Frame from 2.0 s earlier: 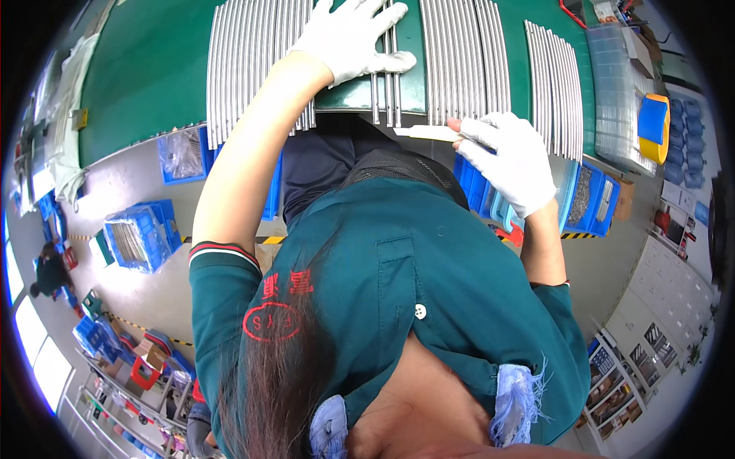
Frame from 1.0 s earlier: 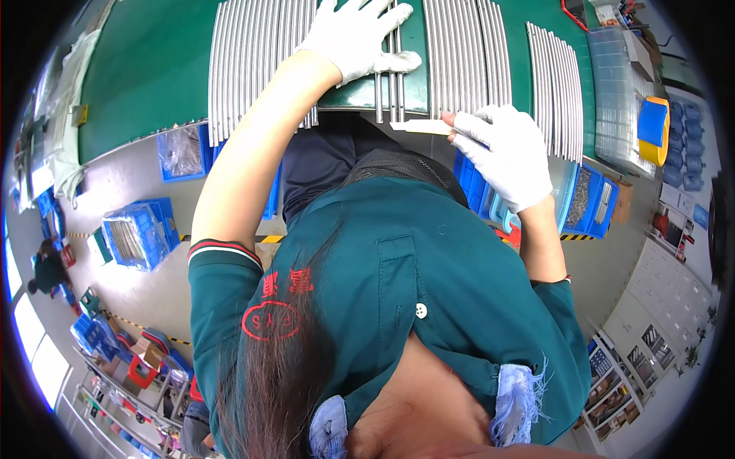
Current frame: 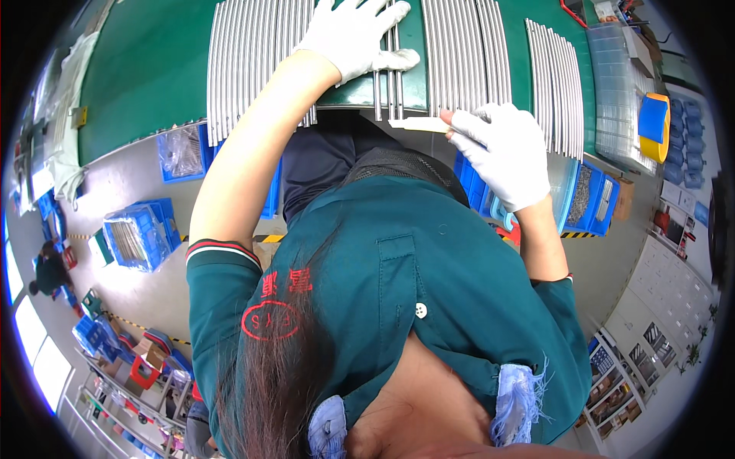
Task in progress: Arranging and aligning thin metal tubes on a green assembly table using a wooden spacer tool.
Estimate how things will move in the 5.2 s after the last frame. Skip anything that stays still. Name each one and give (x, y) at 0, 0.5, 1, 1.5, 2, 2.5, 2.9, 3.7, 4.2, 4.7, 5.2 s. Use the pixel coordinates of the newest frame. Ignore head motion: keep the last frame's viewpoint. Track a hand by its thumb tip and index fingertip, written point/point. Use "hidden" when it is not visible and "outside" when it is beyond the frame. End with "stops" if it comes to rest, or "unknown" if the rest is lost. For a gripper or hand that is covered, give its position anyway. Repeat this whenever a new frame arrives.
cream-handled scraper knife: (428, 124) (431, 126) (435, 135) (441, 124) (440, 121) (444, 107) (436, 118) (435, 127) (433, 123) (435, 107) (434, 119)
three thin metal tubes: (389, 60) (392, 59) (400, 61) (399, 61) (400, 61) hidden hidden (407, 60) (407, 60) hidden hidden
left hand: (409, 60)/(393, 3) (414, 62)/(396, 4) (430, 71)/(418, 3) (416, 62)/(402, 3) (417, 62)/(400, 3) unknown
right hand: (453, 137)/(447, 119) (455, 139)/(448, 118) (459, 151)/(452, 128) (467, 139)/(458, 120) (465, 132)/(456, 110) (468, 122)/(460, 99) (463, 131)/(454, 110) (464, 139)/(454, 117) (458, 139)/(449, 118) (461, 122)/(454, 100) (458, 132)/(452, 111)

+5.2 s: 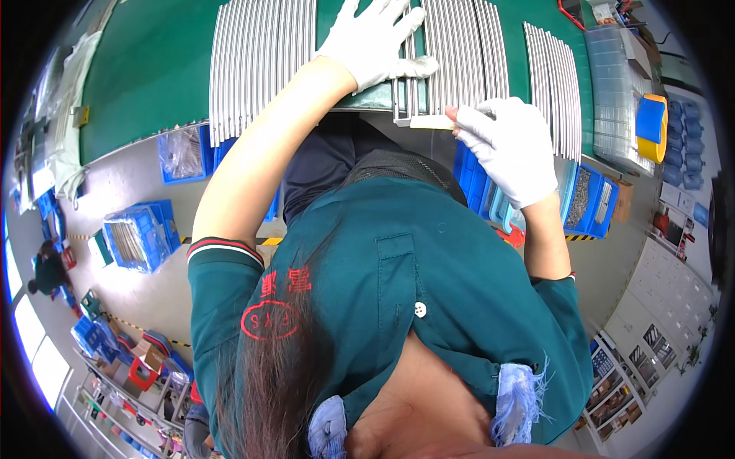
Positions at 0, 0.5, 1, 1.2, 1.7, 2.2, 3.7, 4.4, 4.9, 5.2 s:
cream-handled scraper knife: (433, 122) (435, 109) (458, 98) (460, 110) (431, 124) (427, 127) (441, 127) (420, 128) (417, 143) (417, 132)
pair of thin metal tubes: hidden hidden hidden (310, 57) (356, 54) (376, 58) (387, 61) (387, 62) (391, 60) (394, 59)
right hand: (456, 134)/(450, 113) (457, 126)/(451, 106) (482, 125)/(478, 97) (477, 135)/(474, 103) (457, 143)/(448, 120) (453, 144)/(441, 123) (469, 142)/(458, 124) (449, 142)/(439, 121) (443, 155)/(435, 136) (446, 148)/(435, 129)

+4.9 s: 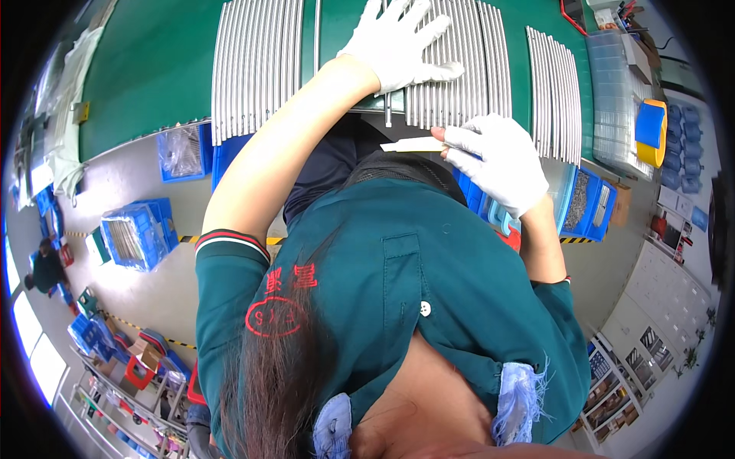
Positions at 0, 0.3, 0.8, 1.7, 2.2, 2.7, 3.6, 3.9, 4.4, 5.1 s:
cream-handled scraper knife: (419, 145) (419, 133) (418, 136) (426, 133) (411, 129) (397, 131) (401, 116) (413, 119) (407, 126) (401, 130)
pair of thin metal tubes: hidden hidden (321, 59) (368, 61) (364, 62) (360, 61) (381, 54) (389, 52) stops
four thin metal tubes: hidden hidden hidden hidden hidden hidden hidden (288, 58) (313, 57) (340, 57)
right hand: (445, 157)/(438, 138) (448, 150)/(437, 131) (450, 152)/(438, 130) (456, 151)/(445, 130) (439, 146)/(430, 125) (422, 144)/(414, 123) (424, 134)/(418, 109) (445, 137)/(436, 110) (441, 146)/(430, 122) (428, 146)/(419, 124)

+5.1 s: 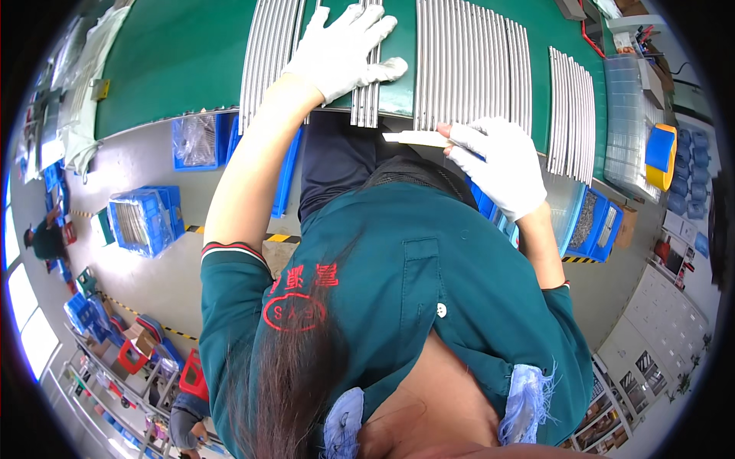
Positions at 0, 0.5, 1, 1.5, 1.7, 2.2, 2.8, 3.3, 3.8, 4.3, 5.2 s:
cream-handled scraper knife: (423, 138) (412, 131) (419, 131) (421, 128) (424, 114) (414, 128) (418, 126) (427, 141) (424, 140) (425, 138) (427, 130)
left hand: (395, 71)/(377, 21) (388, 70)/(370, 19) (407, 72)/(388, 20) (414, 74)/(393, 21) (415, 75)/(395, 21) (417, 75)/(396, 21) (421, 75)/(400, 20) (386, 53)/(377, 18) (389, 77)/(375, 38) (405, 81)/(398, 28) (417, 81)/(401, 25)
right hand: (448, 155)/(441, 133) (436, 149)/(429, 127) (443, 149)/(437, 127) (446, 142)/(440, 123) (448, 131)/(444, 111) (442, 143)/(435, 123) (446, 143)/(439, 121) (454, 160)/(443, 136) (453, 160)/(442, 139) (454, 159)/(444, 139) (454, 150)/(447, 134)

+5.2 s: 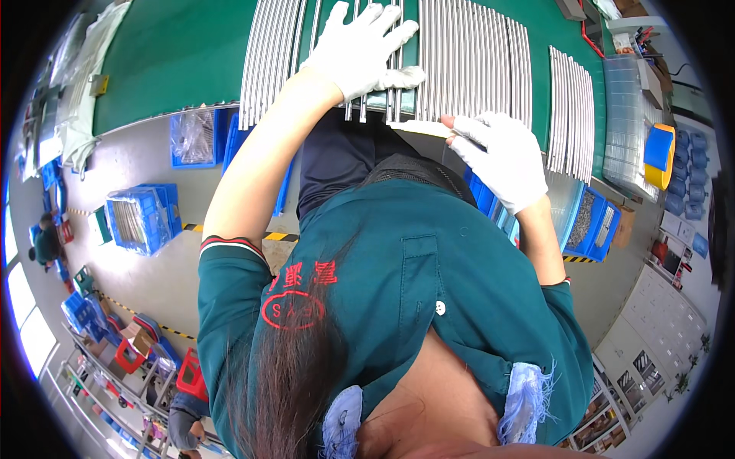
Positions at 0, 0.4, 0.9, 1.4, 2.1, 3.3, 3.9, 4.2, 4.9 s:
cream-handled scraper knife: (428, 127) (431, 115) (418, 143) (415, 143) (405, 137) (498, 98) (544, 65) (556, 71) (428, 120)
four thin metal tubes: (377, 60) (378, 61) (383, 60) (395, 60) (392, 59) (402, 55) (408, 50) stops
bunch of thin metal tubes: (271, 53) (271, 53) (271, 53) (271, 53) (271, 53) (271, 53) (271, 53) (282, 50) (336, 56)
left hand: (418, 79)/(403, 23) (418, 79)/(403, 23) (388, 59)/(371, 14) (416, 67)/(399, 16) (372, 57)/(355, 13) (410, 54)/(403, 32) (414, 34)/(394, 8) (314, 31)/(273, 8) (381, 32)/outside
right hand: (454, 147)/(448, 132) (455, 134)/(449, 114) (443, 154)/(437, 137) (438, 159)/(433, 139) (435, 154)/(427, 131) (504, 121)/(507, 99) (541, 84)/(537, 68) (550, 91)/(549, 72) (452, 140)/(447, 119)

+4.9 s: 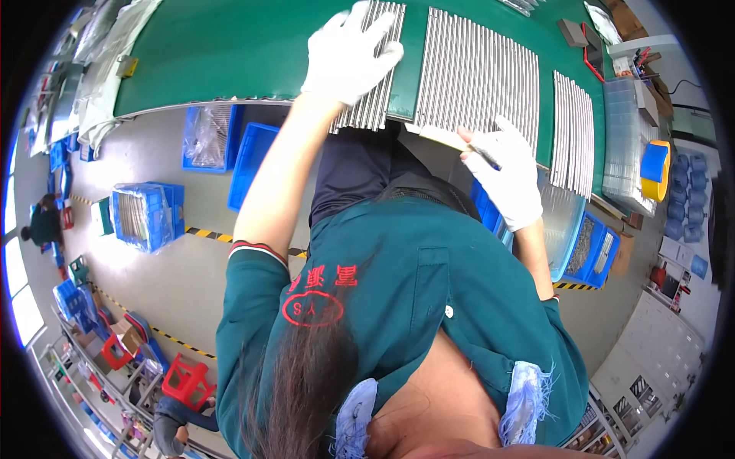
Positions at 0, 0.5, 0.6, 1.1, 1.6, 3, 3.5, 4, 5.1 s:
cream-handled scraper knife: (442, 135) (419, 137) (422, 135) (419, 140) (412, 150) (413, 141) (404, 135) (407, 137) (412, 137)
left hand: (403, 53)/(394, 19) (390, 87)/(399, 48) (389, 88)/(398, 46) (396, 86)/(395, 48) (403, 88)/(404, 49) (382, 79)/(383, 44) (380, 77)/(379, 43) (383, 80)/(384, 44) (402, 81)/(395, 42)
right hand: (463, 155)/(460, 135) (444, 155)/(443, 144) (446, 155)/(444, 142) (443, 159)/(441, 147) (440, 168)/(440, 159) (438, 159)/(433, 142) (427, 150)/(423, 133) (430, 149)/(427, 131) (434, 148)/(432, 132)

